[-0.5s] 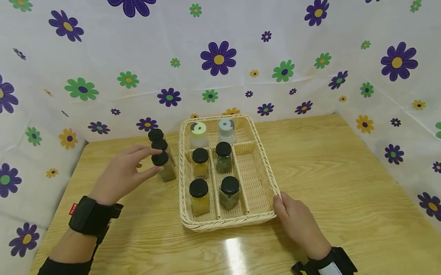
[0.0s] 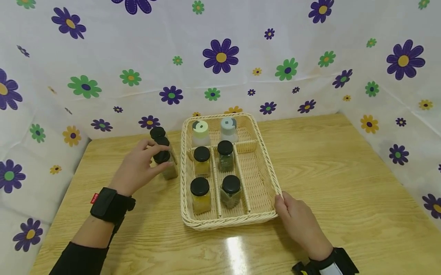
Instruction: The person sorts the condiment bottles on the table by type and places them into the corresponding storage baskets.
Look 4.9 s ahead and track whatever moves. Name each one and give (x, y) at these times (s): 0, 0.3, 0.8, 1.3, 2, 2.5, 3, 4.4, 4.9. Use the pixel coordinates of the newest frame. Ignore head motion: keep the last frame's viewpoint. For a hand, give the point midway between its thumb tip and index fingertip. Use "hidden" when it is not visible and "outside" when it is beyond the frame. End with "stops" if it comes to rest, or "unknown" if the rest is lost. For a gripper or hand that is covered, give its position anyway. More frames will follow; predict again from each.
black-lidded glass jar of brownish spice: (167, 166) (167, 166) (167, 170) (163, 171) (169, 151) (207, 139) (240, 136) (253, 148) (251, 151)
left hand: (167, 156) (166, 156) (168, 159) (165, 158) (172, 137) (209, 128) (243, 126) (255, 139) (253, 143)

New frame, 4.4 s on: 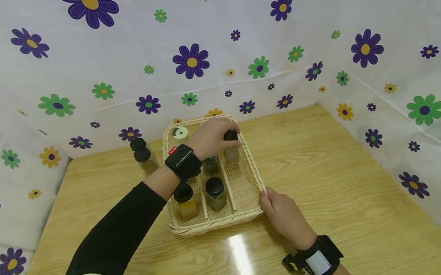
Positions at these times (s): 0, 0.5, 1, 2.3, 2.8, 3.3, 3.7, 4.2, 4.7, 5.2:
left hand: (233, 139) (232, 143) (230, 144) (229, 145) (221, 137) (188, 137) (155, 148) (135, 155) (144, 153) (146, 152)

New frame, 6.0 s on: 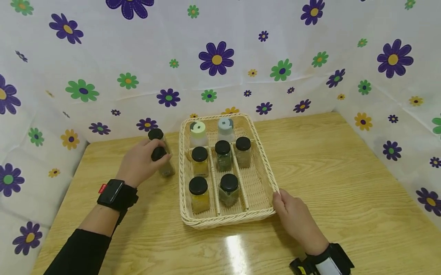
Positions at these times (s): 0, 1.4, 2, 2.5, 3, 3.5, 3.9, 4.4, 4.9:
black-lidded glass jar of brownish spice: (163, 162) (182, 162) (212, 160) (234, 157) (247, 157) (250, 160) (251, 163) (249, 167) (249, 169)
left hand: (165, 152) (185, 149) (217, 148) (237, 146) (251, 147) (252, 152) (253, 158) (250, 161) (249, 165)

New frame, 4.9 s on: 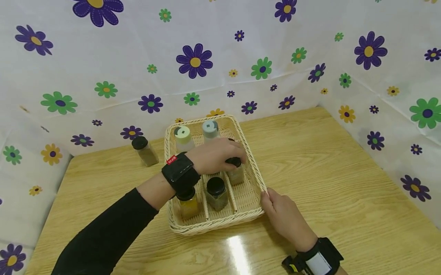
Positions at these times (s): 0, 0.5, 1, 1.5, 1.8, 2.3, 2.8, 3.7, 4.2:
left hand: (234, 166) (234, 167) (233, 166) (216, 155) (181, 144) (148, 137) (147, 138) (151, 138) (148, 142)

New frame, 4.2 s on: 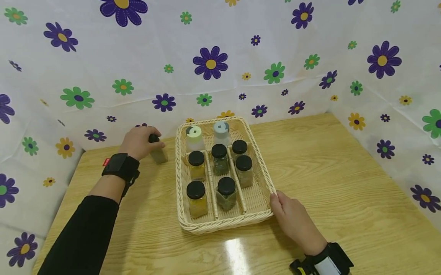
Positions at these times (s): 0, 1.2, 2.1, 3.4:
black-lidded glass jar of brownish spice: (157, 149) (157, 144) (220, 164) (257, 198)
left hand: (160, 140) (162, 135) (223, 155) (257, 192)

